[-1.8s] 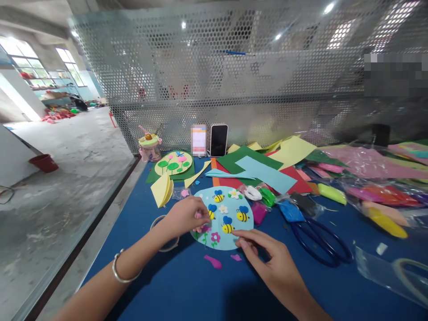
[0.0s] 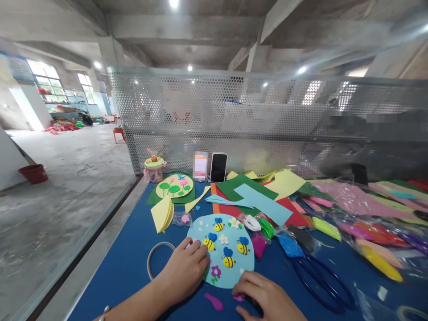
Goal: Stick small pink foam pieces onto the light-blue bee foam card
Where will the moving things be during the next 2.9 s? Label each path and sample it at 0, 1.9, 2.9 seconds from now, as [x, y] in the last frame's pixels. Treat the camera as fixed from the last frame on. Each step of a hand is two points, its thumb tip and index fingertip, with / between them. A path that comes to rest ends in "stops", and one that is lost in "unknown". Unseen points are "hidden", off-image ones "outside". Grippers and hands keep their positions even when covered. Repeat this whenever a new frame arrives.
left hand: [205, 265]/[208, 258] [222, 208]/[227, 203] [207, 241]/[210, 245]
right hand: [243, 304]/[233, 300] [245, 277]/[248, 277] [243, 288]/[248, 295]

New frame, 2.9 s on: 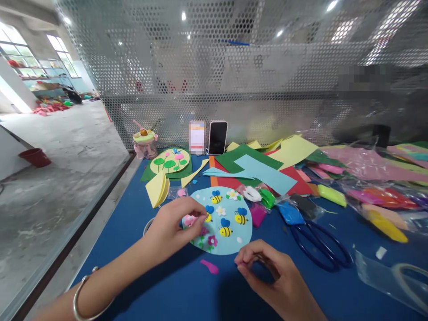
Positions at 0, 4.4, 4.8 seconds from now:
small pink foam clay piece: [239, 263] hidden [235, 272]
left hand: [201, 216]/[204, 220] [200, 235]/[200, 235] [203, 238]/[205, 238]
right hand: [239, 260]/[245, 266] [244, 259]/[228, 269] [243, 251]/[234, 252]

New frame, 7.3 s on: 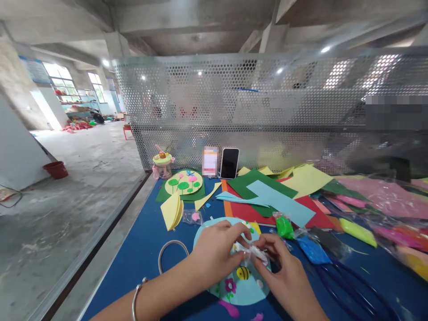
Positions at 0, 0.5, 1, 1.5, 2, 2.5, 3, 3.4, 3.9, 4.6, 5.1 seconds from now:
white clay in clear plastic bag: [254, 252] [252, 256] [261, 246] [268, 222] [248, 228] [249, 230] [244, 241] [251, 247] [265, 227] hidden hidden
tiny white clay piece: hidden hidden hidden hidden hidden hidden hidden hidden [223, 215] [195, 180] [190, 176]
left hand: [244, 255]/[248, 239] [247, 262]/[248, 247] [233, 232]/[236, 230] [224, 225]/[242, 224] [234, 226]/[238, 225] [230, 224]/[234, 226] [229, 236]/[236, 232] [226, 243]/[236, 243] [220, 210]/[220, 209] [191, 184]/[195, 178] [190, 178]/[190, 173]
right hand: [255, 253]/[257, 248] [253, 257]/[255, 256] [259, 244]/[265, 244] [268, 222]/[271, 217] [249, 230]/[250, 224] [248, 231]/[241, 218] [240, 244]/[240, 232] [250, 248]/[249, 244] [267, 229]/[267, 223] [219, 182]/[217, 173] [220, 180]/[219, 173]

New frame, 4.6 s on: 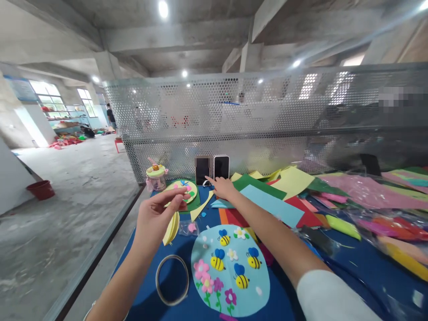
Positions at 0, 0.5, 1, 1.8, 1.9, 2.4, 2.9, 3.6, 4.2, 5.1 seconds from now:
left hand: [183, 195]/[186, 190] [182, 190]/[181, 185] [185, 192]/[183, 193] [203, 207]/[210, 197] [204, 207]/[213, 202] [208, 212]/[215, 208] [216, 219]/[214, 224] [218, 225]/[225, 219] [221, 232]/[231, 220] [222, 234]/[228, 224]
right hand: [212, 189]/[210, 180] [214, 187]/[212, 180] [215, 187]/[207, 178] [212, 204]/[207, 207] [213, 207]/[209, 208] [216, 215]/[210, 211] [213, 223]/[207, 225] [213, 226]/[211, 224] [220, 230]/[212, 225] [219, 229]/[211, 226]

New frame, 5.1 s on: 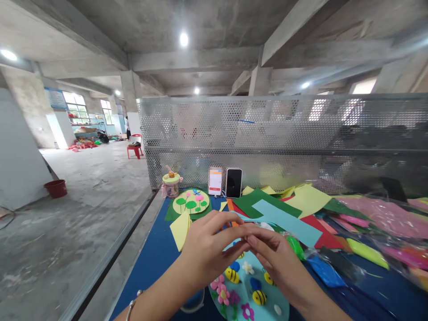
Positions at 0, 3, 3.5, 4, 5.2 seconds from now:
left hand: [248, 238]/[254, 229] [232, 298]/[232, 302] [228, 299]/[235, 299] [225, 291]/[234, 289] [226, 288]/[232, 289]

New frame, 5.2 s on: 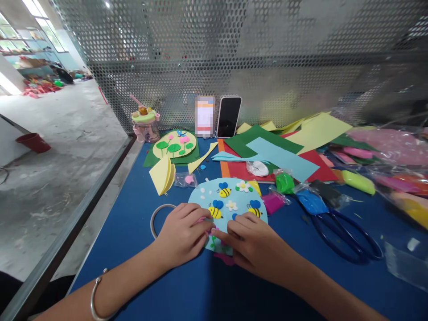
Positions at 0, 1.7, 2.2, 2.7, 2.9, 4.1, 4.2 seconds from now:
long pink foam clay piece: [226, 259] [226, 259] [221, 260] [215, 260] [227, 227] [238, 219] [236, 217]
small pink foam clay piece: [252, 265] [252, 265] [246, 259] [242, 247] [235, 228] hidden hidden
left hand: [208, 227]/[215, 226] [208, 231]/[218, 229] [232, 273]/[232, 268] [225, 249]/[223, 245] [234, 231]/[231, 226] [235, 221]/[242, 219] [235, 222]/[243, 220]
right hand: [230, 243]/[219, 236] [267, 256]/[256, 250] [254, 258]/[253, 260] [243, 252]/[237, 244] [237, 233]/[232, 225] [245, 215]/[234, 199] [245, 215]/[236, 200]

